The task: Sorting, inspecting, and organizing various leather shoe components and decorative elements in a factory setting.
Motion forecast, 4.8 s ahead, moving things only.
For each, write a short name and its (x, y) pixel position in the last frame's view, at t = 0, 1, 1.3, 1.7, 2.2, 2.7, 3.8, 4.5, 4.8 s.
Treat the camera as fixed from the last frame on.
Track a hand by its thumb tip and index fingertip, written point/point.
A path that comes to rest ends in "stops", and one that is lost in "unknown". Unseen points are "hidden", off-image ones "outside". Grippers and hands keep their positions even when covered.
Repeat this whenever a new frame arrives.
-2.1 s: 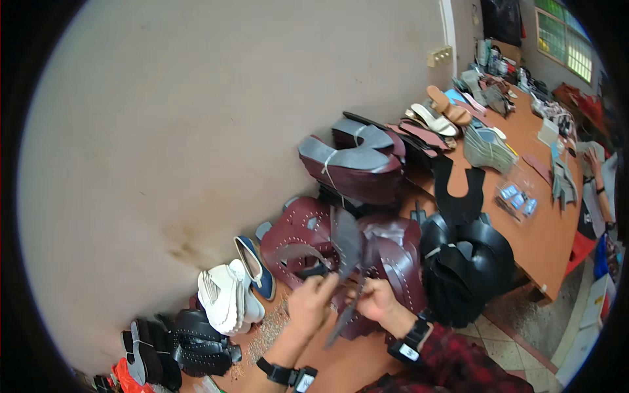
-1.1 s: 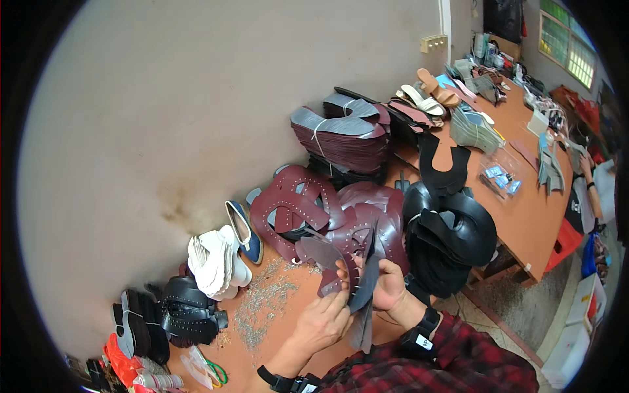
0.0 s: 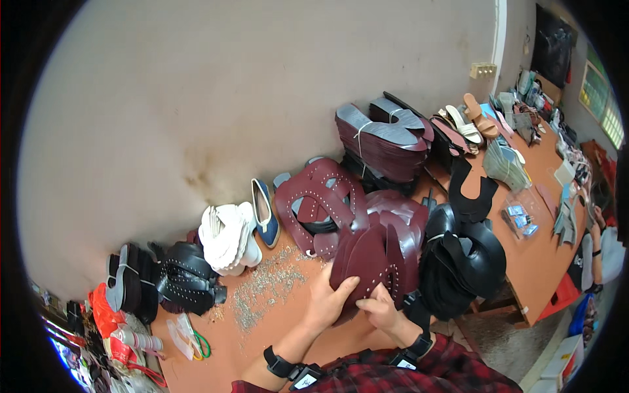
bunch of studded maroon leather uppers: (368, 263) (385, 249) (394, 253) (386, 265) (393, 279) (379, 285) (380, 281) (402, 272) (410, 257)
studded maroon leather upper: (311, 191) (301, 203) (330, 214) (373, 260) hidden hidden hidden hidden hidden
left hand: (354, 277)/(340, 263) (279, 201)/(274, 200) (330, 218)/(327, 208) (380, 278)/(383, 263) (395, 308)/(384, 274) (377, 302)/(366, 270) (375, 300)/(363, 266) (328, 229)/(322, 223) (315, 195)/(303, 191)
right hand: (363, 298)/(354, 274) (383, 261)/(374, 259) (392, 266)/(382, 264) (382, 291)/(372, 273) (385, 293)/(364, 276) (379, 286)/(351, 276) (376, 279)/(352, 273) (402, 266)/(389, 278) (406, 264)/(395, 258)

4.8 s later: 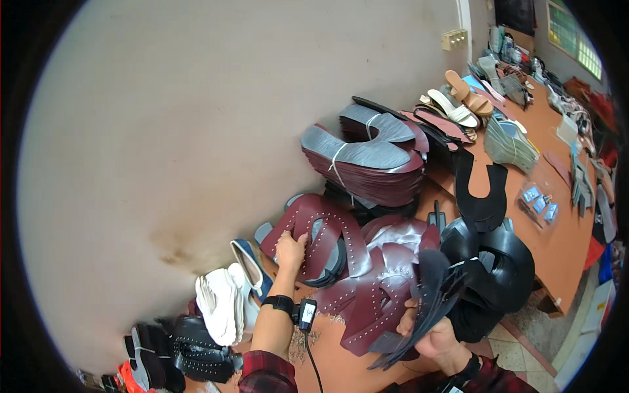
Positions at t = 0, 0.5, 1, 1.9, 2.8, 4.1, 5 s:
bunch of studded maroon leather uppers: (429, 303) (405, 298) (389, 326) (395, 364) (383, 369) (405, 378) (427, 308)
studded maroon leather upper: (324, 224) (330, 236) (374, 324) hidden hidden hidden hidden
studded maroon leather upper: (286, 221) (286, 221) (286, 221) (286, 221) (286, 221) (286, 221) (328, 226)
left hand: (307, 236)/(293, 234) (317, 263)/(319, 248) (367, 359)/(384, 339) outside/(365, 343) (362, 389)/(349, 367) outside/(374, 383) (298, 221)/(282, 210)
right hand: (425, 314)/(411, 306) (399, 318)/(394, 297) (389, 344)/(374, 317) (386, 362)/(374, 346) (370, 360)/(358, 355) (390, 360)/(376, 367) (432, 305)/(408, 312)

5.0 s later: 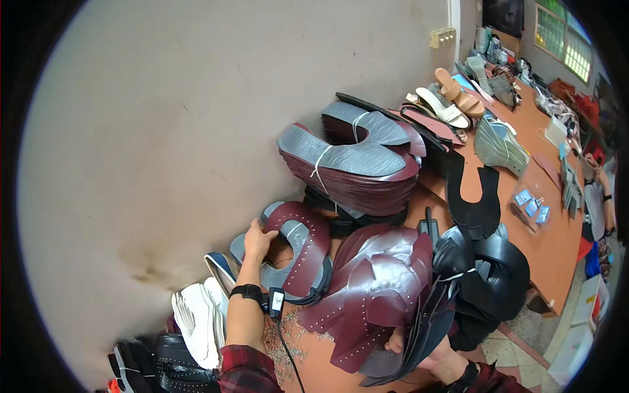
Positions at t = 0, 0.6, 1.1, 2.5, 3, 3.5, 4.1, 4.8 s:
bunch of studded maroon leather uppers: (425, 329) (415, 344) (438, 341) (302, 242) (288, 254) stops
studded maroon leather upper: (307, 236) (399, 347) hidden hidden hidden hidden hidden hidden
left hand: (273, 231)/(256, 219) (387, 377)/(404, 362) outside/(389, 364) (297, 317)/(276, 307) outside outside (196, 388)/(200, 386) (198, 390)/(202, 386)
right hand: (427, 321)/(401, 330) (421, 320)/(394, 317) (451, 321)/(420, 319) (338, 294)/(343, 267) unknown

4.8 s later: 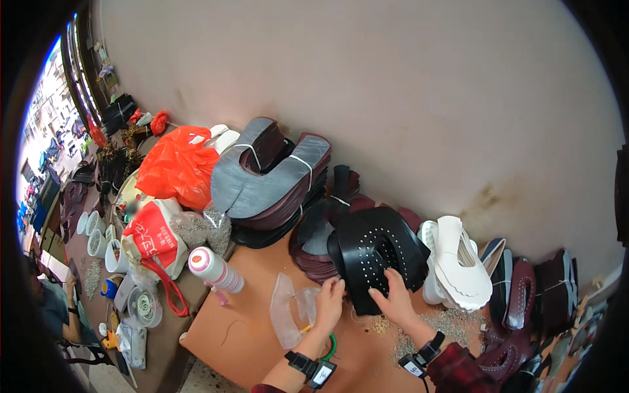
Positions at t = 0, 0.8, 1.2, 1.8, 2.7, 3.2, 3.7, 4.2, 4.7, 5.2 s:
stack of studded black leather uppers: (378, 255) (383, 245) (377, 249) (379, 255) (387, 283) (454, 340) (463, 327) (351, 258) (360, 250) (359, 258)
left hand: (342, 282)/(341, 280) (406, 287)/(402, 269) (369, 288)/(352, 272) (374, 287)/(363, 273) (386, 305)/(381, 284) (420, 371)/(442, 356) (402, 370)/(413, 347) (330, 269)/(330, 262) (325, 269)/(325, 251) (313, 259)/(324, 266)
right hand: (371, 293)/(387, 273) (402, 277)/(392, 267) (372, 279)/(379, 270) (381, 274)/(368, 276) (425, 295)/(393, 292) (460, 333)/(450, 325) (472, 326)/(452, 317) (398, 313)/(391, 313) (386, 284)/(420, 256) (385, 274)/(390, 267)

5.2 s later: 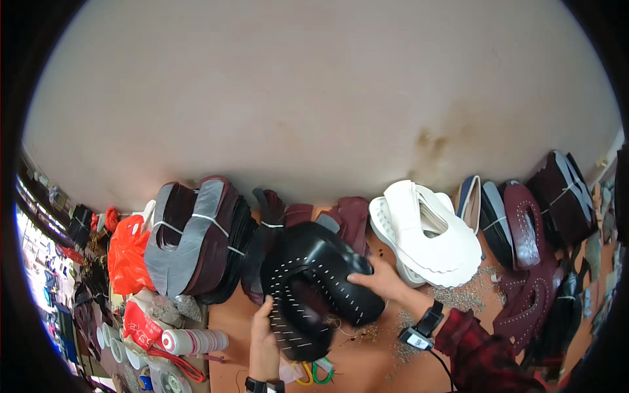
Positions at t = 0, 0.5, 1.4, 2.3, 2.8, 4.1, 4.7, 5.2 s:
stack of studded black leather uppers: (314, 275) (315, 329) (336, 345) (349, 358) (342, 351) (338, 351) (347, 346) (359, 349)
left hand: (268, 295)/(283, 297) (272, 343)/(265, 314) (363, 347)/(343, 330) (330, 346)/(316, 329) (362, 342)/(335, 325) (355, 340)/(335, 326) (362, 342)/(342, 325) (331, 339)/(318, 325)
right hand: (350, 279)/(358, 265) (350, 348)/(345, 336) (368, 332)/(364, 328) (506, 332)/(502, 330) (504, 342)/(501, 340) (491, 344)/(487, 344) stops

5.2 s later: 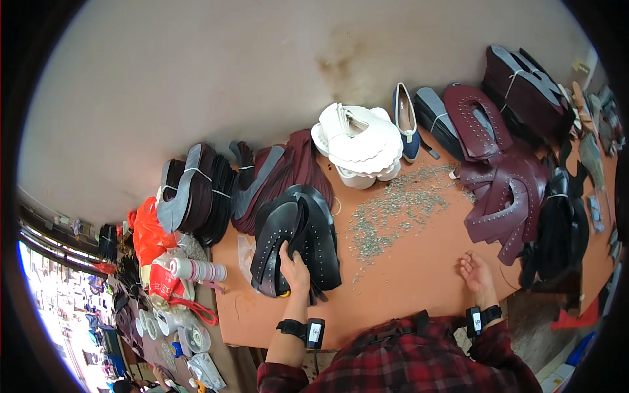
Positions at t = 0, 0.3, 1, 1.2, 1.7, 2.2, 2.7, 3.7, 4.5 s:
stack of studded black leather uppers: (297, 239) (296, 242) (313, 227) (313, 227) (313, 227) hidden hidden hidden hidden
left hand: (298, 251)/(287, 241) (319, 250)/(306, 243) (309, 203)/(316, 207) (297, 209)/(300, 209) (286, 259)/(287, 259) (396, 275)/(396, 273) (488, 291)/(486, 290) (483, 304)/(479, 301) (475, 344)/(471, 341)
right hand: (474, 253)/(469, 252) (474, 254)/(468, 253) (499, 294)/(496, 294) (492, 338)/(491, 336) (498, 342)/(497, 341) (511, 322)/(507, 321) (487, 366)/(486, 359) (484, 341)/(484, 332) (484, 366)/(483, 358)

